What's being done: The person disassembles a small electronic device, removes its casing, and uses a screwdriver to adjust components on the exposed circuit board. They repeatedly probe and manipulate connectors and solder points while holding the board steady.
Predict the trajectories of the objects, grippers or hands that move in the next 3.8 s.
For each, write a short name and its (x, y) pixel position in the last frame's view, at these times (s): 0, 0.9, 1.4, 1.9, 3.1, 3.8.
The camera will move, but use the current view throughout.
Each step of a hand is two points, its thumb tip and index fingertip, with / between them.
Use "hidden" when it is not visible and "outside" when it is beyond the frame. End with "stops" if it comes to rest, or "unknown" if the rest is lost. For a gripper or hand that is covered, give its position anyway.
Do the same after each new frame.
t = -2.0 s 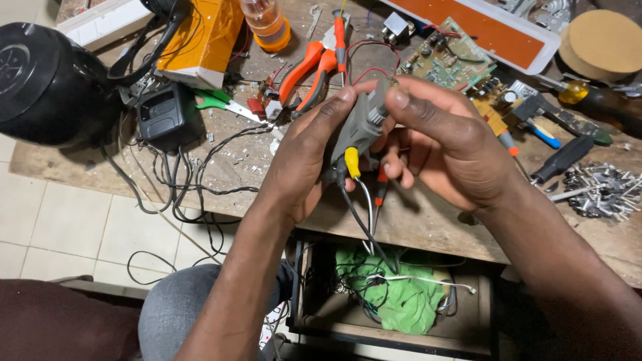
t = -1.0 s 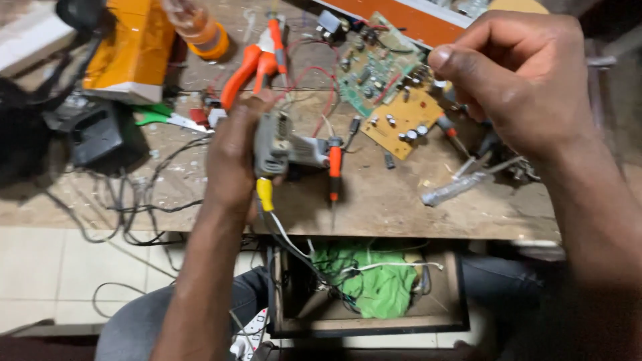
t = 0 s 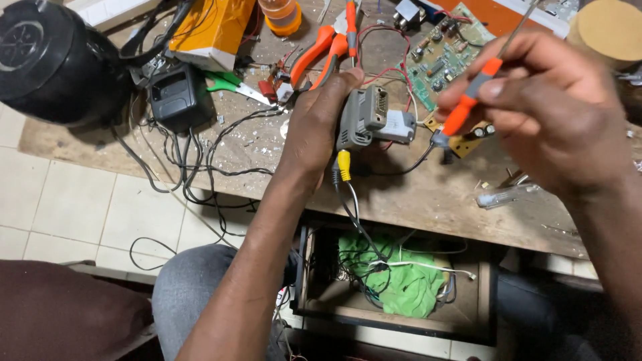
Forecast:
small orange and grey screwdriver: (480, 85) (428, 157) (446, 166) (442, 166) (407, 158) (418, 153)
grey plastic device casing: (356, 120) (365, 128) (373, 139) (373, 143) (385, 135) (382, 135)
left hand: (356, 70)/(352, 112) (361, 80)/(347, 123) (371, 88)/(360, 132) (375, 98)/(364, 135) (375, 94)/(352, 123) (359, 98)/(351, 138)
right hand: (488, 91)/(484, 71) (415, 157)/(413, 150) (423, 168)/(414, 174) (423, 169)/(419, 175) (410, 167)/(421, 174) (415, 154)/(425, 181)

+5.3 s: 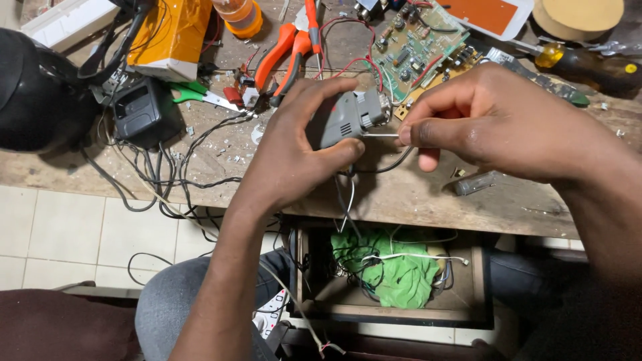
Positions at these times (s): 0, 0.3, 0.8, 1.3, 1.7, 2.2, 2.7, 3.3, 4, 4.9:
small orange and grey screwdriver: (401, 135) (402, 135) (407, 124) (398, 123) (402, 120) (407, 116) (399, 123) (398, 118) (436, 161) (421, 116)
grey plastic device casing: (339, 122) (340, 119) (338, 111) (343, 110) (341, 112) (336, 118) (335, 125) (337, 120) (364, 116) (374, 117)
left hand: (354, 148)/(361, 84) (356, 145)/(358, 86) (350, 141)/(357, 76) (352, 138)/(357, 75) (340, 100)/(337, 80) (324, 96)/(337, 79) (328, 92)/(348, 90) (329, 84)/(365, 86) (342, 105)/(343, 100) (370, 149)/(374, 73)
right hand: (402, 138)/(407, 163) (401, 136)/(409, 165) (384, 136)/(379, 142) (392, 132)/(388, 136) (382, 131)/(373, 146) (372, 153)/(369, 126) (351, 150)/(369, 135) (345, 160)/(362, 102) (397, 136)/(365, 110) (405, 157)/(374, 82)

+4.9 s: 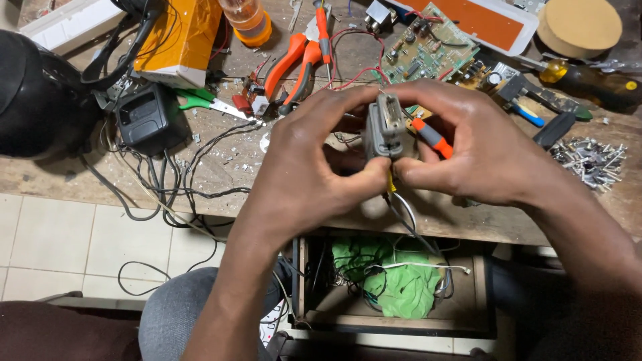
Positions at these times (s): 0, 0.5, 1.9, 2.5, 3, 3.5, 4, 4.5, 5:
small orange and grey screwdriver: (423, 130) (420, 127) (430, 116) (436, 121) (434, 109) (432, 108) (461, 93) (474, 92) (498, 82)
grey plastic device casing: (379, 130) (387, 142) (387, 140) (395, 141) (398, 146) (397, 145) (351, 140) (343, 145) (359, 154)
small green circuit board with plugged cables: hidden hidden hidden hidden hidden hidden (413, 153) (419, 143) (432, 135)
left hand: (376, 163)/(380, 90) (378, 175)/(384, 114) (404, 161)/(399, 110) (400, 170)/(390, 110) (407, 169)/(396, 111) (400, 167)/(401, 110) (352, 123)/(356, 114) (326, 123)/(315, 89) (404, 143)/(389, 109)
right hand: (408, 170)/(378, 96) (418, 165)/(392, 112) (399, 167)/(386, 120) (430, 161)/(383, 103) (430, 156)/(409, 114) (435, 152)/(412, 114) (452, 119)/(426, 107) (465, 125)/(437, 102) (483, 124)/(464, 90)

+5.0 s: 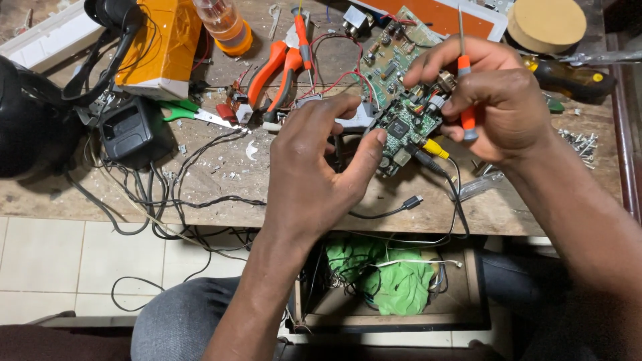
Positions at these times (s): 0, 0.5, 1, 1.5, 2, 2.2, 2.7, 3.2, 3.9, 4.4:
small orange and grey screwdriver: (464, 72) (461, 74) (455, 103) (428, 126) (426, 128) (421, 133) (421, 135) (428, 125) (436, 138) (429, 120)
small green circuit board with plugged cables: (405, 126) (400, 131) (391, 135) (383, 134) (384, 138) (380, 138) (380, 137) (382, 132) (377, 96) (315, 99)
left hand: (378, 135)/(362, 103) (387, 149)/(378, 109) (385, 144)/(377, 109) (385, 143)/(372, 107) (388, 144)/(375, 107) (387, 144)/(374, 106) (386, 143)/(376, 107) (385, 143)/(374, 106) (364, 120)/(351, 82) (303, 102)/(289, 83)
right hand: (454, 114)/(433, 82) (448, 113)/(428, 84) (416, 111)/(407, 98) (390, 121)/(401, 123) (399, 119)/(402, 117) (393, 128)/(400, 114) (395, 131)/(402, 116) (395, 123)/(401, 118) (416, 102)/(405, 118) (426, 95)/(408, 100)

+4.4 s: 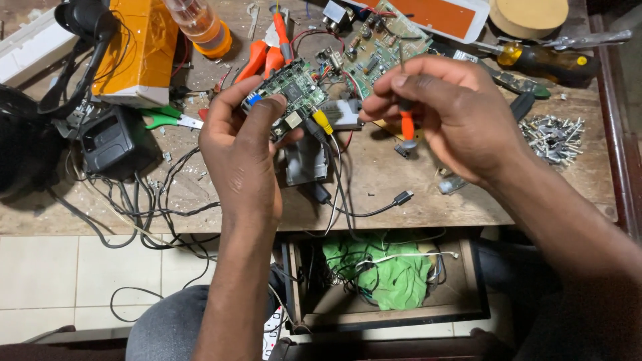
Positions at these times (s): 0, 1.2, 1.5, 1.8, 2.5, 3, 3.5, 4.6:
small orange and grey screwdriver: (406, 110) (397, 97) (448, 56) (438, 72) (415, 86) (414, 87) (411, 109) (399, 115)
small green circuit board with plugged cables: (289, 95) (309, 103) (318, 107) (321, 107) (323, 106) (327, 108) (330, 107) (323, 101)
left hand: (276, 98)/(262, 80) (290, 110)/(283, 88) (299, 115)/(292, 92) (295, 125)/(292, 86) (300, 118)/(294, 86) (305, 123)/(300, 87) (309, 121)/(302, 88) (302, 119)/(290, 82)
right hand: (401, 84)/(384, 91) (391, 102)/(390, 94) (401, 66)/(399, 62) (394, 85)/(388, 74) (375, 111)/(380, 73) (372, 103)/(378, 91) (368, 88)/(374, 95) (363, 102)/(372, 92)

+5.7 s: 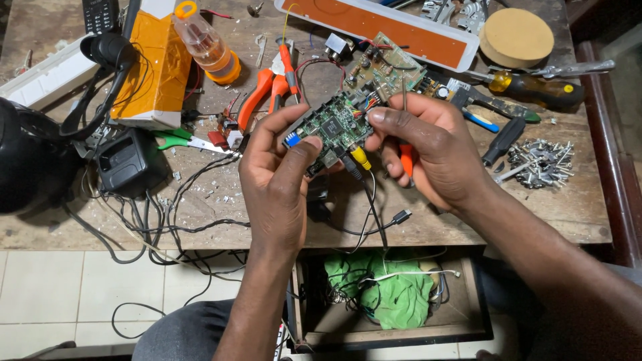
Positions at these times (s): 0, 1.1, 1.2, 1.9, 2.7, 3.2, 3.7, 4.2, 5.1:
small orange and grey screwdriver: (405, 140) (428, 105) (425, 100) (381, 93) (405, 103) (397, 105) (401, 97) (405, 92) (413, 91)
small green circuit board with plugged cables: (333, 128) (288, 126) (279, 125) (305, 132) (338, 135) (336, 132) (338, 131) stops
left hand: (313, 141)/(306, 110) (265, 135)/(263, 108) (254, 135)/(254, 107) (281, 134)/(279, 113) (320, 139)/(315, 117) (321, 139)/(311, 117) (321, 137)/(314, 116) stops
right hand: (374, 118)/(381, 125) (399, 108)/(393, 105) (395, 104)/(388, 98) (363, 105)/(353, 83) (378, 106)/(350, 95) (364, 107)/(342, 94) (360, 97)/(341, 95) (362, 99)/(350, 98) (364, 103)/(367, 100)

